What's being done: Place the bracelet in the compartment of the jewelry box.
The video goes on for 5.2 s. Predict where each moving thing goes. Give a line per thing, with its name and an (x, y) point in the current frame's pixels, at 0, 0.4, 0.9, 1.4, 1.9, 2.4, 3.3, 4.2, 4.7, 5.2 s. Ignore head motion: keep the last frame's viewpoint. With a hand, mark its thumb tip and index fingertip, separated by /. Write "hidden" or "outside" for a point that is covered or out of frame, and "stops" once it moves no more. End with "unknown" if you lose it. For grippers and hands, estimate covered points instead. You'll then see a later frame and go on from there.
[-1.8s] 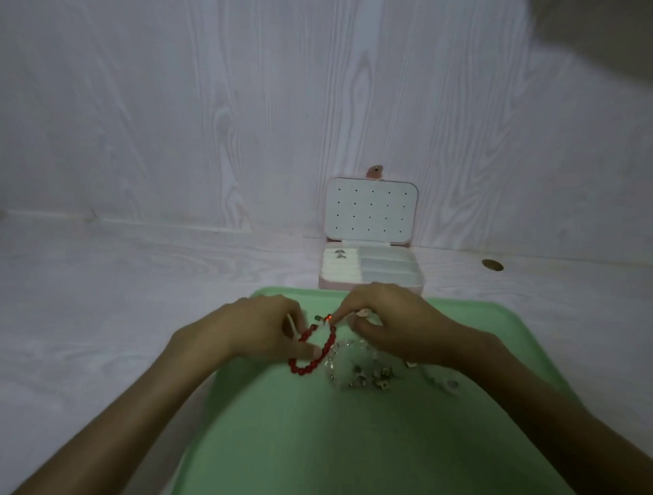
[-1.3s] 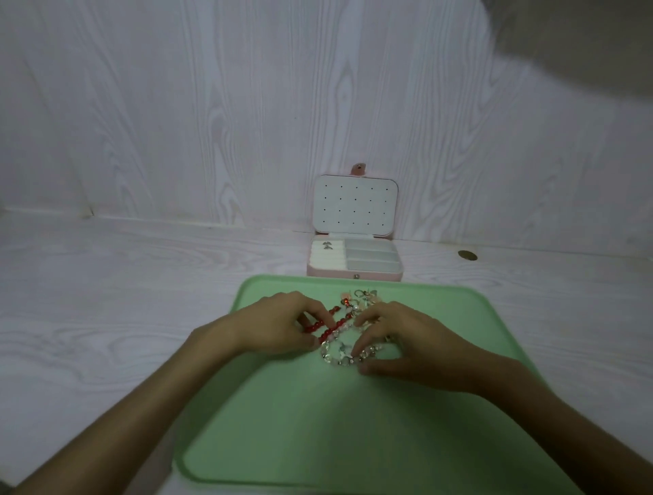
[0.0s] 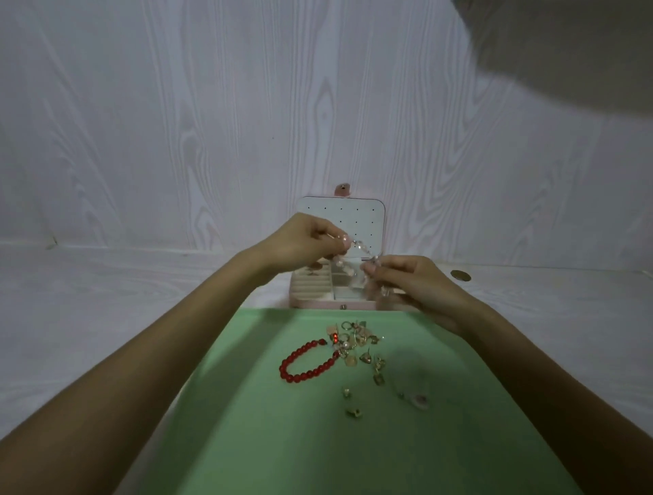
red bead bracelet: (309, 360) (309, 360) (309, 360) (309, 360) (309, 360) (309, 360) (309, 360) (322, 268) (354, 276) (357, 282)
clear crystal bead bracelet: (357, 261) (354, 254) (355, 267) (355, 271) (354, 271) (369, 274) (353, 269) hidden hidden (356, 272)
left hand: (350, 242)/(352, 243) (338, 248)/(342, 247) (349, 267)/(341, 260) (343, 260)/(338, 258) (329, 258)/(338, 268) (363, 261)/(360, 263) (336, 266)/(332, 267) (324, 231)/(322, 234) (341, 273)/(342, 268) (343, 271)/(339, 269)
right hand: (366, 268)/(359, 271) (367, 255)/(371, 249) (367, 271)/(368, 260) (372, 268)/(366, 262) (369, 279)/(369, 273) (378, 256)/(387, 268) (367, 270)/(366, 267) (329, 258)/(323, 258) (364, 272)/(362, 264) (370, 279)/(369, 273)

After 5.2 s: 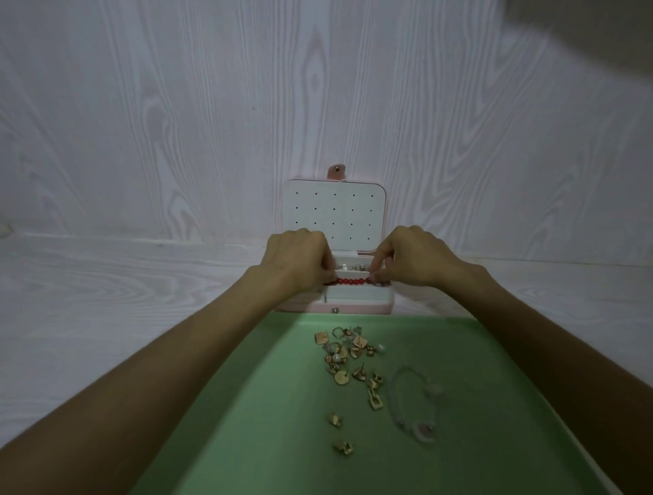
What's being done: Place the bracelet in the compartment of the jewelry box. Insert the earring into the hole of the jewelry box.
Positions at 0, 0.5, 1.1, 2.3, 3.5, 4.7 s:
pale white bracelet with ring charm: (414, 403) (414, 403) (414, 403) (354, 270) (352, 299) (352, 299)
white perforated earring panel of the jewelry box: (334, 214) (334, 214) (334, 214) (334, 214) (335, 215) (328, 256)
left hand: (337, 267)/(332, 265) (332, 269)/(333, 267) (403, 370)/(401, 331) (336, 270)/(337, 258) (294, 196)/(302, 173) (295, 261)/(305, 251)
right hand: (367, 276)/(367, 270) (377, 280)/(379, 275) (414, 381)/(413, 361) (374, 256)/(375, 252) (369, 208)/(364, 187) (349, 255)/(348, 253)

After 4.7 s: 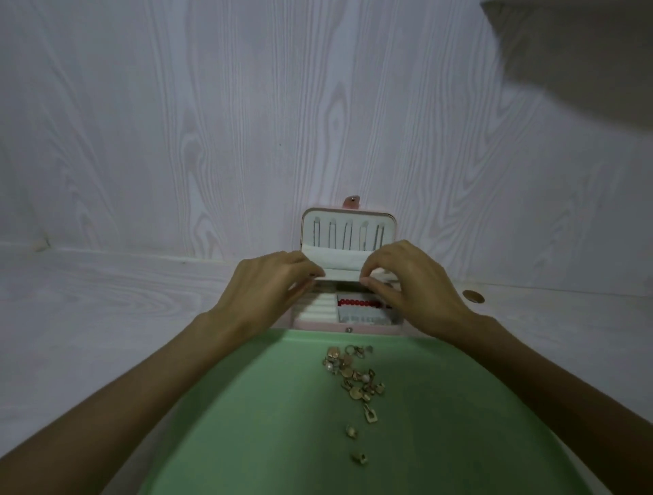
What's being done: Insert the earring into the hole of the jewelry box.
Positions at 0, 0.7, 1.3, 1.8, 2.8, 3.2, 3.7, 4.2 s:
white perforated earring panel of the jewelry box: (343, 279) (343, 295) stops
black and gold square earring: (333, 352) (333, 352) (335, 347) (337, 343) (306, 270) (308, 269) (309, 271) (313, 278)
black and gold square earring: (346, 360) (346, 360) (353, 354) (359, 349) (341, 261) (346, 260) (352, 259) (353, 257)
left hand: (313, 283)/(322, 274) (299, 311)/(310, 305) (340, 343)/(344, 341) (334, 342)/(341, 344) (305, 263)/(309, 263) (309, 262)/(309, 267) (310, 263)/(304, 269) (317, 270)/(310, 272)
right hand: (363, 279)/(362, 277) (365, 323)/(353, 316) (340, 361)/(335, 353) (360, 348)/(361, 352) (341, 257)/(332, 262) (344, 255)/(337, 259) (348, 253)/(341, 256) (350, 253)/(342, 256)

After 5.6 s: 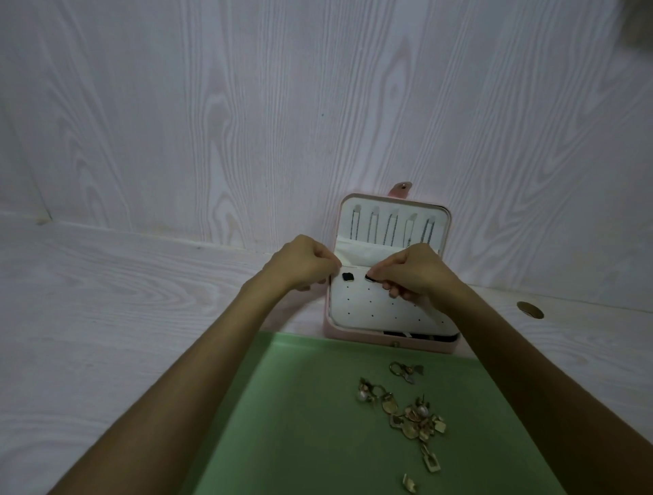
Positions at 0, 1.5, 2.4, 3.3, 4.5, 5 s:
pearl drop earring: (422, 409) (422, 409) hidden (405, 349) (349, 287) (350, 288)
small gold stud earring: hidden hidden (459, 377) (457, 386) (433, 244) (434, 245)
left hand: (334, 264)/(342, 267) (397, 432)/(398, 410) (443, 401)/(419, 369) (402, 338)/(405, 326) (358, 286)/(357, 278) (354, 282)/(352, 277)
right hand: (369, 273)/(374, 281) (434, 414)/(432, 410) (462, 386)/(459, 367) (453, 401)/(453, 378) (431, 249)/(424, 240) (431, 248)/(426, 242)

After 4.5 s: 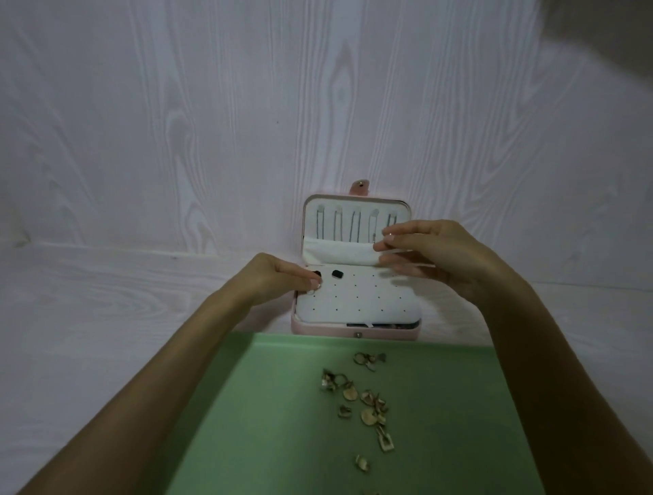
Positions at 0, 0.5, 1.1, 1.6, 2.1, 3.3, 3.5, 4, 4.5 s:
small gold stud earring: (388, 238) (389, 238) (384, 241) (382, 245) (369, 257) (355, 273) (350, 279) (359, 271) (355, 269)
left hand: (321, 283)/(322, 275) (318, 279)/(318, 275) (316, 278)/(309, 284) (314, 276)/(311, 272) (324, 267)/(311, 280) (303, 287)/(303, 275) stops
right hand: (385, 242)/(379, 234) (386, 241)/(381, 236) (381, 244)/(377, 239) (379, 250)/(375, 243) (369, 252)/(361, 253) (353, 268)/(358, 277) (357, 259)/(360, 268) (358, 268)/(355, 264) (355, 265)/(349, 264)

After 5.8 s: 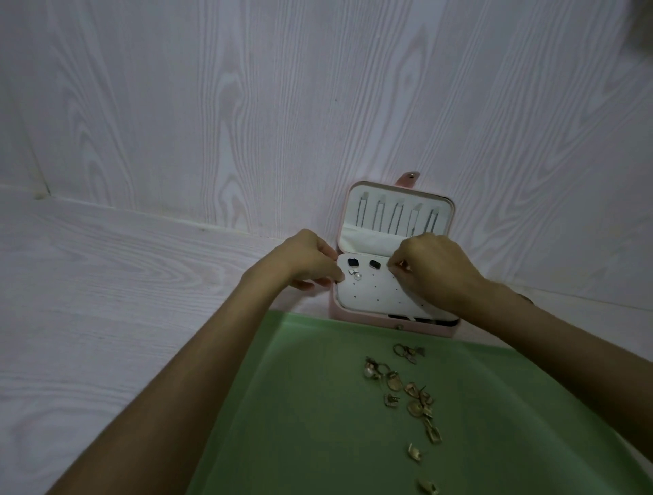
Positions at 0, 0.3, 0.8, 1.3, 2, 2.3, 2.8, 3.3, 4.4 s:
small ridged metal earring: (392, 400) (392, 400) (392, 400) (392, 400) (392, 400) (392, 400) (392, 400) (392, 400) (369, 333)
left hand: (344, 275)/(344, 262) (345, 276)/(343, 261) (345, 274)/(342, 258) (345, 277)/(344, 261) (345, 276)/(343, 261) (344, 275)/(341, 260) (357, 286)/(361, 269) (409, 406)/(401, 385) (379, 324)/(375, 331)
right hand: (394, 256)/(395, 267) (400, 259)/(398, 252) (397, 258)/(394, 250) (396, 260)/(392, 251) (397, 268)/(393, 263) (394, 271)/(399, 267) (430, 306)/(420, 301) (422, 390)/(410, 384) (398, 391)/(394, 378)

